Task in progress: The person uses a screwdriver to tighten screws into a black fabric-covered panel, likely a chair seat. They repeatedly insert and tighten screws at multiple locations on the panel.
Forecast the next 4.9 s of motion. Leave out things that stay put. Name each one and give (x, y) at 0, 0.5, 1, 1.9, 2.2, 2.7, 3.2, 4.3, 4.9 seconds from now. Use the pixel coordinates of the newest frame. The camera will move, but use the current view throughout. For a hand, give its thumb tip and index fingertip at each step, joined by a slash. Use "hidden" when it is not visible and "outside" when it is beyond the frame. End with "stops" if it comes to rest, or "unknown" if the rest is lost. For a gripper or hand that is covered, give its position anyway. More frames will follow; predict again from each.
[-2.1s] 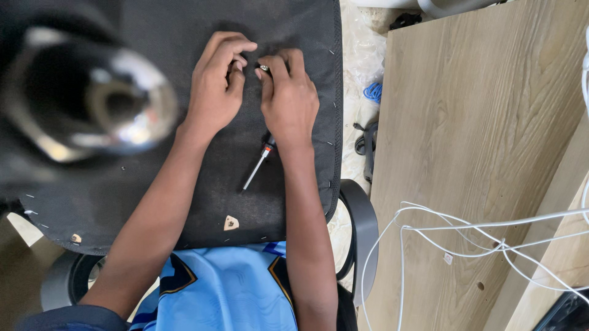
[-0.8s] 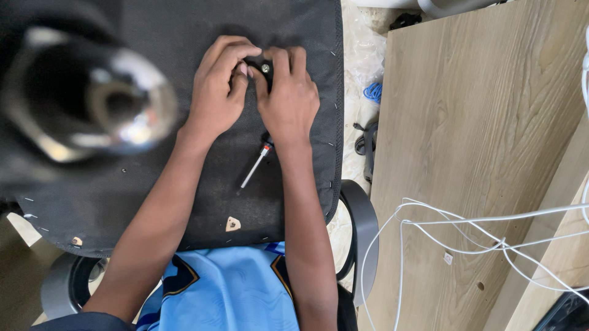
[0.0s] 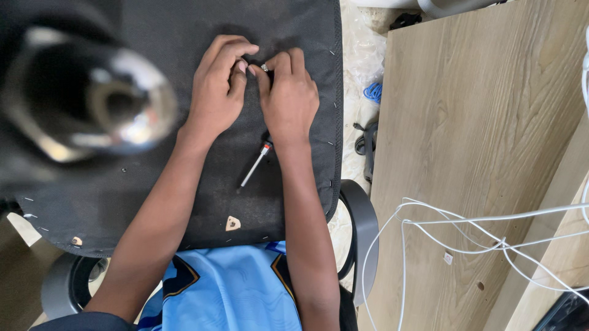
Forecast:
small silver screw: (264, 67) (263, 67) (263, 69) (233, 62) (235, 64) (239, 82) (248, 85) (273, 78) (258, 71)
black fabric-covered chair seat panel: (179, 113) (179, 113) (178, 117) (159, 122) (161, 122) (165, 137) (170, 133) (182, 114) (171, 116)
left hand: (239, 63)/(253, 47) (241, 63)/(253, 47) (239, 64)/(251, 48) (211, 65)/(219, 51) (208, 70)/(217, 55) (216, 97)/(227, 83) (224, 99)/(234, 87) (252, 77)/(260, 65) (236, 71)/(244, 60)
right hand: (255, 67)/(272, 66) (255, 67)/(266, 63) (254, 73)/(268, 66) (224, 64)/(239, 53) (227, 66)/(244, 64) (232, 88)/(240, 71) (242, 87)/(254, 81) (266, 76)/(276, 75) (250, 70)/(257, 66)

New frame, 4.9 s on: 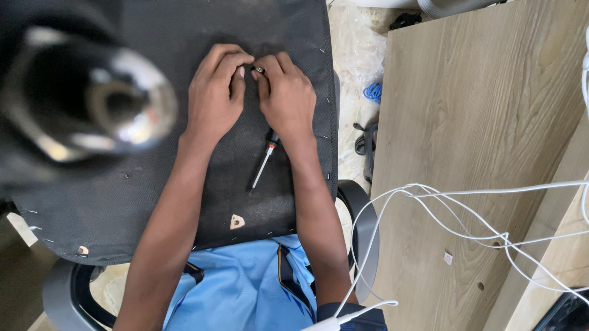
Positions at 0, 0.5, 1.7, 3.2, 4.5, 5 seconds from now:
red and black screwdriver: (270, 150) (270, 150) (270, 150) (270, 150) (278, 163) (285, 119)
small silver screw: (260, 70) (253, 66) (253, 69) (262, 93) (258, 109) (252, 100)
black fabric-covered chair seat panel: (175, 114) (170, 113) (171, 113) (188, 126) (188, 143) (184, 141)
left hand: (239, 69)/(248, 59) (234, 69)/(241, 58) (233, 72)/(237, 60) (172, 24)/outside (266, 112)/(260, 102) (254, 105)/(255, 96)
right hand: (253, 69)/(261, 65) (245, 71)/(256, 63) (248, 71)/(257, 63) (313, 111)/(321, 78) (289, 150)/(324, 125) (317, 94)/(325, 74)

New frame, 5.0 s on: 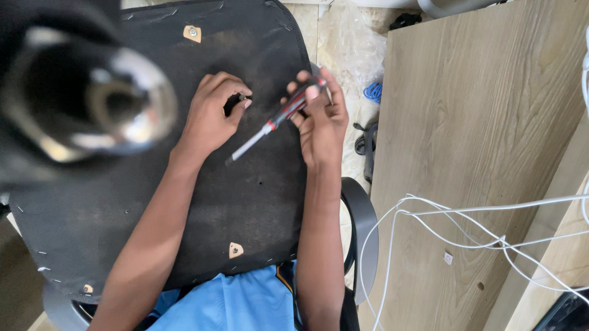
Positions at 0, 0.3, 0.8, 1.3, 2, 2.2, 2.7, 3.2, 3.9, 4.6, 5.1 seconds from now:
red and black screwdriver: (274, 123) (304, 90) (282, 81) (264, 84) (255, 78) (255, 76) (261, 79) (259, 76) (252, 80) (261, 75) (258, 79)
left hand: (248, 102)/(248, 93) (248, 105)/(245, 95) (249, 98)/(245, 87) (244, 97)/(244, 84) (242, 96)/(239, 88) (237, 98)/(236, 95) (247, 102)/(243, 77) (245, 97)/(243, 79) (249, 95)/(241, 83) (245, 96)/(247, 76) (245, 97)/(247, 86)
right hand: (312, 90)/(320, 68) (359, 56)/(368, 39) (291, 66)/(337, 50) (245, 77)/(279, 62) (224, 80)/(243, 53) (232, 82)/(249, 58) (243, 76)/(272, 46) (247, 80)/(267, 54) (236, 87)/(258, 60) (252, 79)/(274, 54) (239, 81)/(261, 63)

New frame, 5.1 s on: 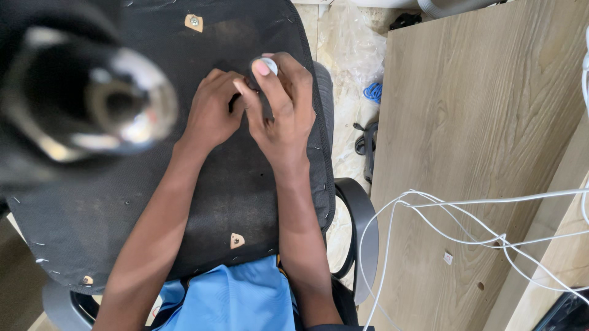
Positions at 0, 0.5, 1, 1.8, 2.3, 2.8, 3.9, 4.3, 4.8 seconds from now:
red and black screwdriver: (260, 74) (258, 77) (259, 70) (252, 77) (280, 82) (281, 96) (286, 98) (291, 100) (291, 100)
left hand: (246, 97)/(248, 85) (246, 98)/(246, 83) (245, 97)/(245, 82) (242, 93)/(245, 83) (243, 95)/(248, 75) (247, 96)/(256, 84) (257, 95)/(257, 83) (262, 93)/(262, 85) (260, 92)/(261, 74)
right hand: (240, 80)/(263, 62) (242, 83)/(268, 60) (244, 79)/(255, 56) (236, 82)/(257, 58) (286, 84)/(332, 71) (274, 59)/(288, 36) (278, 62)/(292, 39) (285, 62)/(299, 41) (285, 64)/(299, 42)

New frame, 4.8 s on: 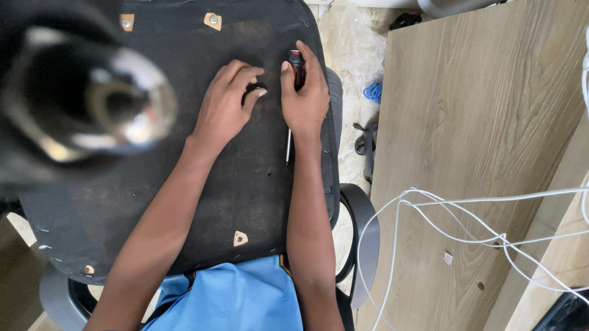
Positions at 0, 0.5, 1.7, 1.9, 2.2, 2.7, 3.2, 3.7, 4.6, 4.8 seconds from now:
red and black screwdriver: (293, 101) (292, 104) (291, 104) (291, 108) (298, 106) (291, 105) (263, 108) (266, 96) (266, 94) (268, 76)
left hand: (262, 93)/(263, 75) (258, 91)/(258, 80) (259, 92)/(250, 93) (253, 93)/(251, 95) (251, 97)/(254, 92) (246, 114)/(257, 93) (250, 99)/(248, 90) (249, 93)/(246, 87) stops
right hand: (287, 65)/(301, 43) (286, 66)/(301, 46) (286, 66)/(299, 45) (313, 67)/(322, 45) (338, 81)/(361, 64) (301, 125)/(338, 109) (249, 116)/(278, 103) (248, 102)/(281, 93) (253, 96)/(275, 83) (260, 86)/(280, 67)

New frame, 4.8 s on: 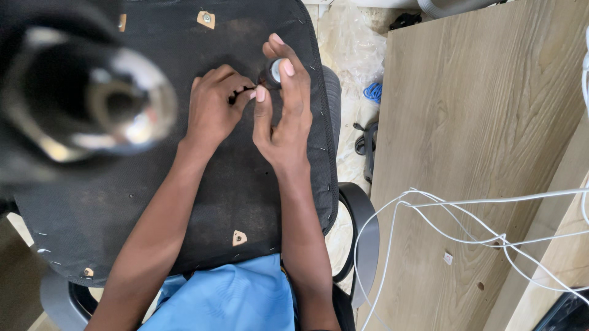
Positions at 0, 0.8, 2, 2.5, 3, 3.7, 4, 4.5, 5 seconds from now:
left hand: (253, 94)/(250, 89) (251, 93)/(251, 89) (249, 94)/(248, 89) (252, 95)/(250, 87) (194, 51)/(200, 41) (141, 37)/(167, 39) (163, 37)/(181, 41) (167, 38)/(181, 42) (167, 40)/(181, 43)
right hand: (262, 86)/(282, 67) (247, 77)/(276, 54) (246, 80)/(265, 60) (252, 85)/(271, 64) (257, 84)/(278, 66) (251, 85)/(276, 68) (257, 87)/(275, 69) (260, 87)/(277, 68) (251, 88)/(266, 73)

